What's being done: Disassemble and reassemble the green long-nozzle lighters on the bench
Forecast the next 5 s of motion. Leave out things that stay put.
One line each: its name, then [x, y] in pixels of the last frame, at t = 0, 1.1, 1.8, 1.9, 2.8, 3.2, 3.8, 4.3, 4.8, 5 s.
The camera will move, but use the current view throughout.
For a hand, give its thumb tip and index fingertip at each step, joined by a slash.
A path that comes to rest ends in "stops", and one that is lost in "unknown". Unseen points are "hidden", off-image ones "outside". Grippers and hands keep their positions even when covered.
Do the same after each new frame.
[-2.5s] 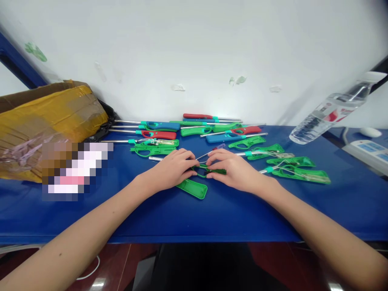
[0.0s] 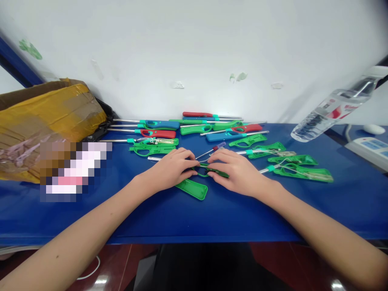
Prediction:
left hand: [196, 173]/[200, 168] [197, 173]/[198, 167] [196, 172]/[199, 167] [196, 172]/[199, 167] [199, 173]/[198, 165] [198, 173]/[198, 164] [198, 172]/[199, 161] [198, 173]/[199, 161] [196, 167]/[197, 159] [189, 160]/[189, 156]
right hand: [210, 174]/[207, 173] [210, 172]/[207, 172] [211, 173]/[207, 173] [210, 173]/[207, 173] [207, 173]/[200, 166] [206, 173]/[201, 169] [211, 169]/[203, 163] [211, 170]/[207, 167] [213, 167]/[207, 164] [213, 166]/[208, 163]

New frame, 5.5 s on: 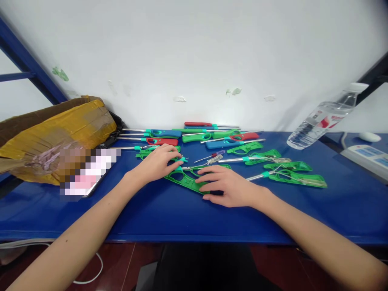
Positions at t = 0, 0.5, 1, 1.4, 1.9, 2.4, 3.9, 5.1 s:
small teal trigger piece: [182, 159] [185, 159] [185, 159] [185, 159] [185, 159] [185, 159] [191, 156] [200, 164]
left hand: [182, 163]/[182, 160] [184, 168]/[187, 167] [184, 171]/[188, 170] [185, 170]/[188, 170] [185, 170]/[187, 170] [187, 168]/[189, 169] [186, 159]/[185, 160] [198, 167]/[200, 164]
right hand: [204, 198]/[199, 197] [217, 162]/[212, 160] [213, 173]/[209, 171] [211, 173]/[210, 172] [212, 173]/[210, 171] [214, 167]/[210, 162] [212, 165]/[206, 156] [203, 167]/[199, 164]

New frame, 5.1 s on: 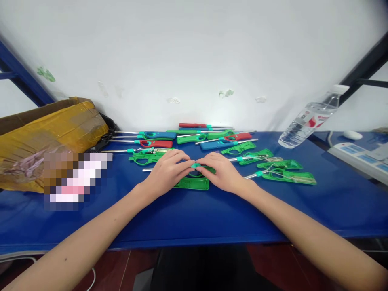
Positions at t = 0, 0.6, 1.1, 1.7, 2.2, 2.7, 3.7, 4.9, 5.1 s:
small teal trigger piece: [195, 166] [196, 168] [195, 166] [194, 168] [193, 169] [192, 168] [196, 170] [203, 163] [200, 163]
left hand: [193, 169]/[195, 165] [191, 166]/[192, 166] [187, 173]/[188, 168] [188, 174]/[190, 168] [189, 174]/[191, 168] [189, 174]/[191, 168] [188, 175]/[190, 169] [185, 171]/[187, 170] [185, 170]/[188, 167]
right hand: [197, 169]/[194, 165] [196, 173]/[191, 164] [194, 172]/[189, 163] [196, 171]/[191, 168] [196, 173]/[191, 169] [196, 174]/[191, 170] [196, 174]/[190, 170] [205, 167]/[201, 163] [204, 167]/[198, 162]

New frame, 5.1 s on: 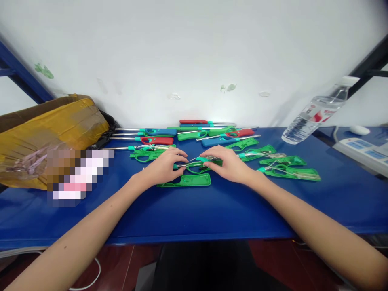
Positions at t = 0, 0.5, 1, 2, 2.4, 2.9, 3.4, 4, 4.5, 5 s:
small teal trigger piece: [201, 159] [197, 167] [198, 168] [194, 163] stops
left hand: [186, 167]/[189, 164] [191, 165]/[192, 167] [196, 170]/[196, 166] [195, 166]/[194, 162] [195, 165]/[195, 162] [195, 165]/[193, 161] stops
right hand: [205, 164]/[199, 158] [197, 173]/[191, 159] [204, 169]/[202, 170] [204, 162]/[201, 164] [203, 162]/[201, 163] [205, 163]/[200, 162] [204, 164]/[198, 152] [203, 168]/[198, 163] [204, 167]/[199, 165] [204, 166]/[199, 167]

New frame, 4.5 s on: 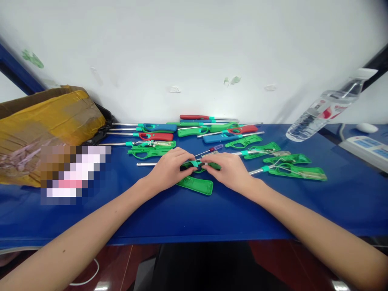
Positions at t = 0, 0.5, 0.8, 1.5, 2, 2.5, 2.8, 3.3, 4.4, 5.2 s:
right hand: [205, 165]/[200, 163] [205, 164]/[200, 165] [205, 164]/[200, 165] [205, 164]/[200, 165] [205, 165]/[200, 166] [205, 164]/[200, 165] [205, 165]/[200, 166] [206, 165]/[201, 169] [209, 166]/[204, 173] [207, 168]/[202, 173]

